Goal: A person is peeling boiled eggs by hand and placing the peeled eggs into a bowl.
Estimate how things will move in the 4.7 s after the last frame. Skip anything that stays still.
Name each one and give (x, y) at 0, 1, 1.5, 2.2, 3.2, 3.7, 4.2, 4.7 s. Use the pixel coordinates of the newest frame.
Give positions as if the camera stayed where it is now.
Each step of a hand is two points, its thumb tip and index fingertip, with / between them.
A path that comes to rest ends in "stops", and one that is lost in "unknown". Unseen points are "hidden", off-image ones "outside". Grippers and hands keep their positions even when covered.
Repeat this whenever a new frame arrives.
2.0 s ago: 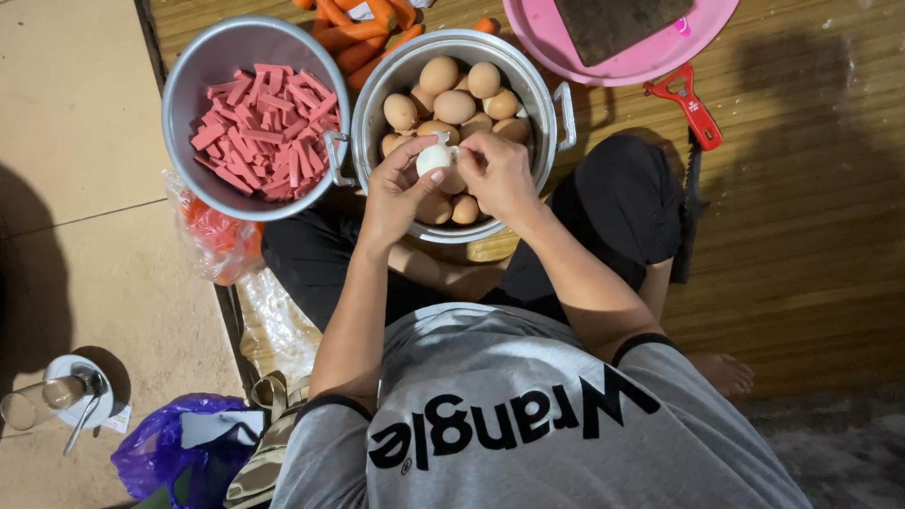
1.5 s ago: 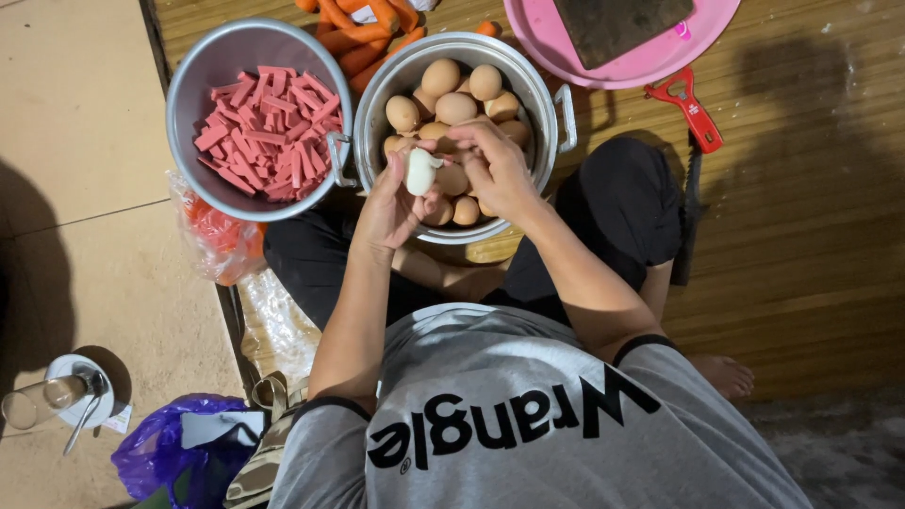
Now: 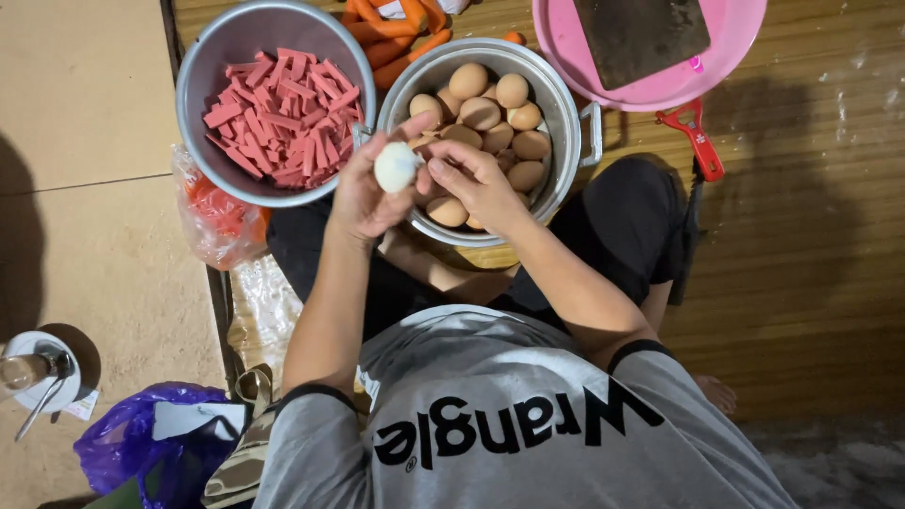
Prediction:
peeled white boiled egg: (396, 167) (269, 135) (281, 152) (296, 174) stops
brown-shelled boiled egg: hidden hidden (458, 210) (463, 221) (465, 154) (472, 148) (470, 159) (468, 161)
left hand: (376, 133)/(427, 118) (290, 137)/(262, 120) (308, 133)/(281, 111) (357, 143)/(343, 118) (474, 175)/(456, 121) (480, 176)/(462, 124) (480, 183)/(459, 133) (473, 187)/(460, 136)
right hand: (420, 166)/(411, 152) (462, 200)/(459, 174) (456, 233)/(459, 185) (451, 238)/(471, 201) (470, 157)/(467, 132) (474, 160)/(477, 132) (477, 164)/(480, 142) (469, 169)/(469, 139)

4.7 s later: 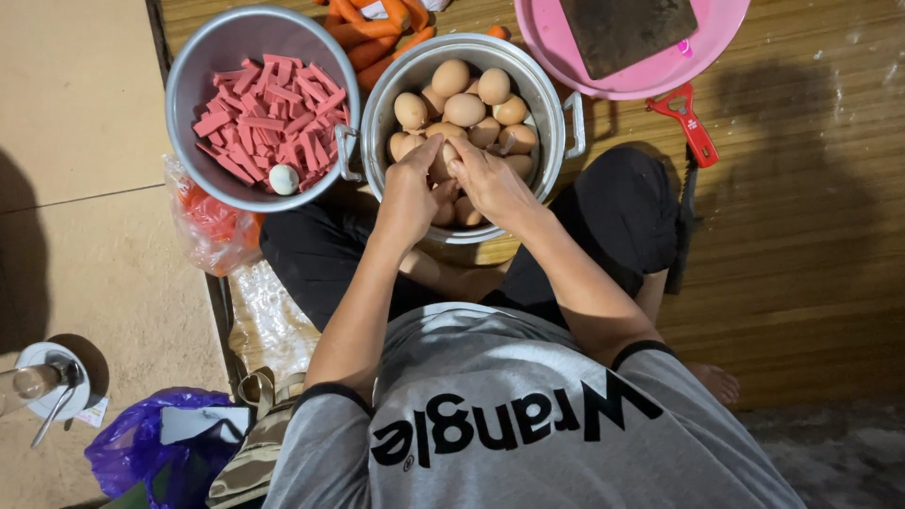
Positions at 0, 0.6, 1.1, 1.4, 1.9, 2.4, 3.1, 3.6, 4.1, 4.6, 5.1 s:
left hand: (454, 184)/(438, 134) (462, 178)/(446, 124) (465, 175)/(449, 130) (467, 179)/(444, 129) (468, 177)/(452, 127) (468, 181)/(452, 126) (462, 185)/(444, 135) (472, 182)/(454, 133) (458, 178)/(448, 137) (454, 157)/(450, 135) (465, 171)/(455, 137)
right hand: (448, 166)/(447, 136) (474, 144)/(464, 122) (458, 167)/(458, 136) (465, 151)/(464, 129) (461, 164)/(456, 141) (478, 143)/(468, 135) (460, 158)/(451, 144) (472, 156)/(468, 148) (472, 148)/(465, 144) (472, 154)/(463, 153) (480, 155)/(480, 159)

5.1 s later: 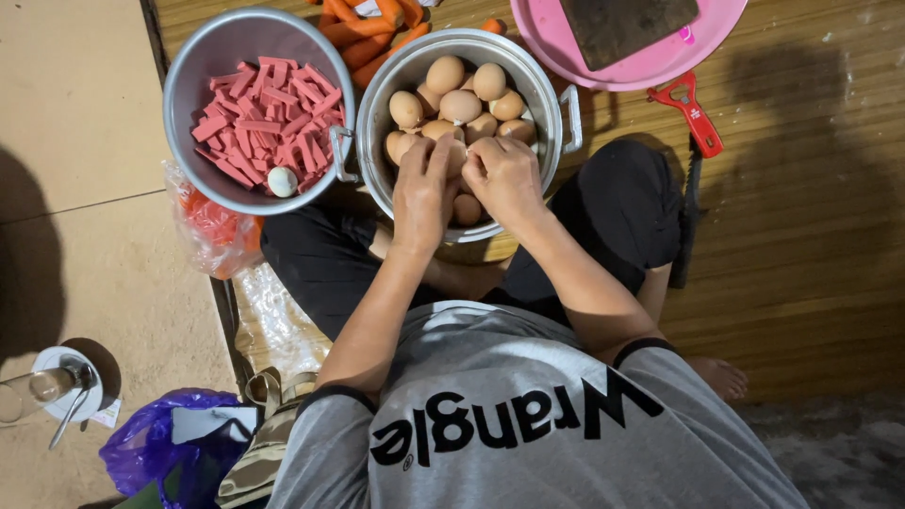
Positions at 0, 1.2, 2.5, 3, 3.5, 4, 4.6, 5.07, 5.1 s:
brown-shelled boiled egg: (455, 154) (454, 157) (453, 166) (450, 165) (443, 159) (449, 163) (437, 161) (444, 165) (444, 165)
right hand: (474, 153)/(475, 157) (469, 155)/(462, 150) (468, 167)/(456, 151) (476, 156)/(469, 144) (453, 167)/(447, 146) (465, 161)/(458, 155) (465, 159)/(446, 138) (450, 170)/(440, 145) (451, 170)/(439, 145)

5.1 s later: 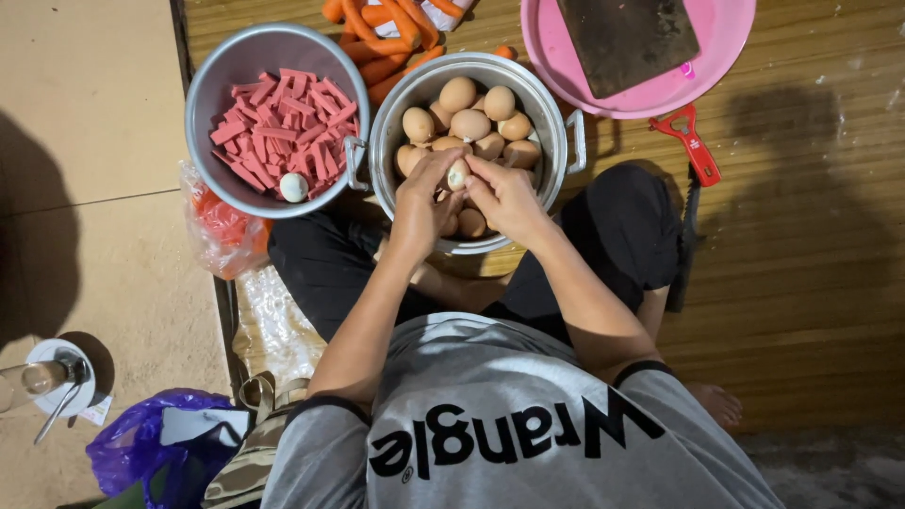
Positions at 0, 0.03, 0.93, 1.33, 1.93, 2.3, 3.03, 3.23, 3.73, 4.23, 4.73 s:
left hand: (476, 188)/(464, 146) (478, 188)/(464, 147) (480, 196)/(469, 149) (478, 198)/(466, 147) (475, 204)/(465, 154) (454, 193)/(441, 154) (470, 194)/(447, 149) (470, 195)/(450, 154) (470, 203)/(459, 162) (473, 199)/(457, 160) (469, 206)/(460, 166)
right hand: (462, 181)/(454, 157) (463, 181)/(453, 157) (465, 185)/(458, 158) (467, 190)/(462, 159) (470, 189)/(463, 168) (492, 168)/(493, 151) (459, 180)/(458, 152) (463, 181)/(462, 154) (478, 166)/(474, 155) (463, 179)/(455, 163) (471, 177)/(464, 166)

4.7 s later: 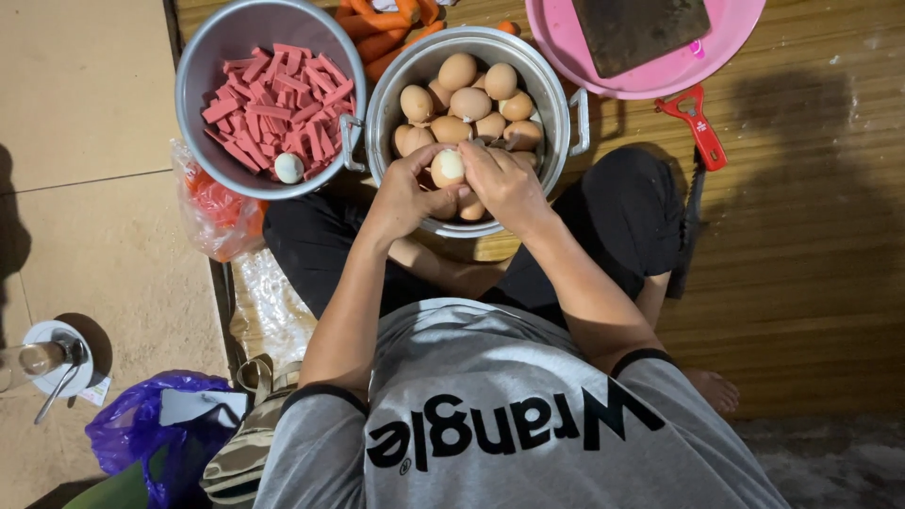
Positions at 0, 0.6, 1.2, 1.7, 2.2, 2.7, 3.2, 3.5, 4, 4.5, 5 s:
left hand: (468, 187)/(459, 145) (462, 176)/(444, 128) (474, 188)/(461, 132) (467, 178)/(452, 131) (467, 185)/(459, 137) (458, 177)/(458, 127) stops
right hand: (470, 156)/(463, 144) (463, 154)/(456, 145) (480, 139)/(480, 139) (464, 153)/(459, 141) (466, 153)/(462, 144) (457, 158)/(459, 147) (468, 148)/(468, 150) (503, 146)/(490, 138) (465, 151)/(462, 141) (468, 151)/(468, 152) (473, 152)/(461, 145)

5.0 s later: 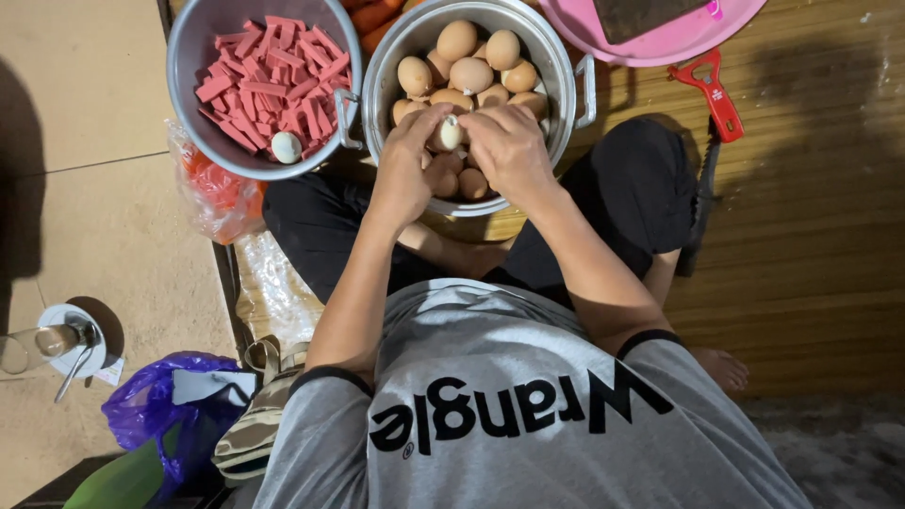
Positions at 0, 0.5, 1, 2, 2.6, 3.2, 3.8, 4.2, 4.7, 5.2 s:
left hand: (453, 157)/(453, 102) (446, 162)/(453, 108) (457, 144)/(436, 99) (461, 143)/(440, 102) (456, 151)/(448, 106) (462, 147)/(447, 104) (466, 148)/(451, 104) (455, 133)/(431, 94) (464, 149)/(447, 105) (474, 152)/(450, 101)
right hand: (471, 126)/(459, 119) (467, 127)/(465, 125) (488, 119)/(485, 113) (490, 109)/(480, 101) (457, 128)/(449, 123) (463, 125)/(456, 120) (486, 111)/(491, 114) (459, 128)/(459, 115) (462, 141)/(451, 108) (482, 120)/(472, 103)

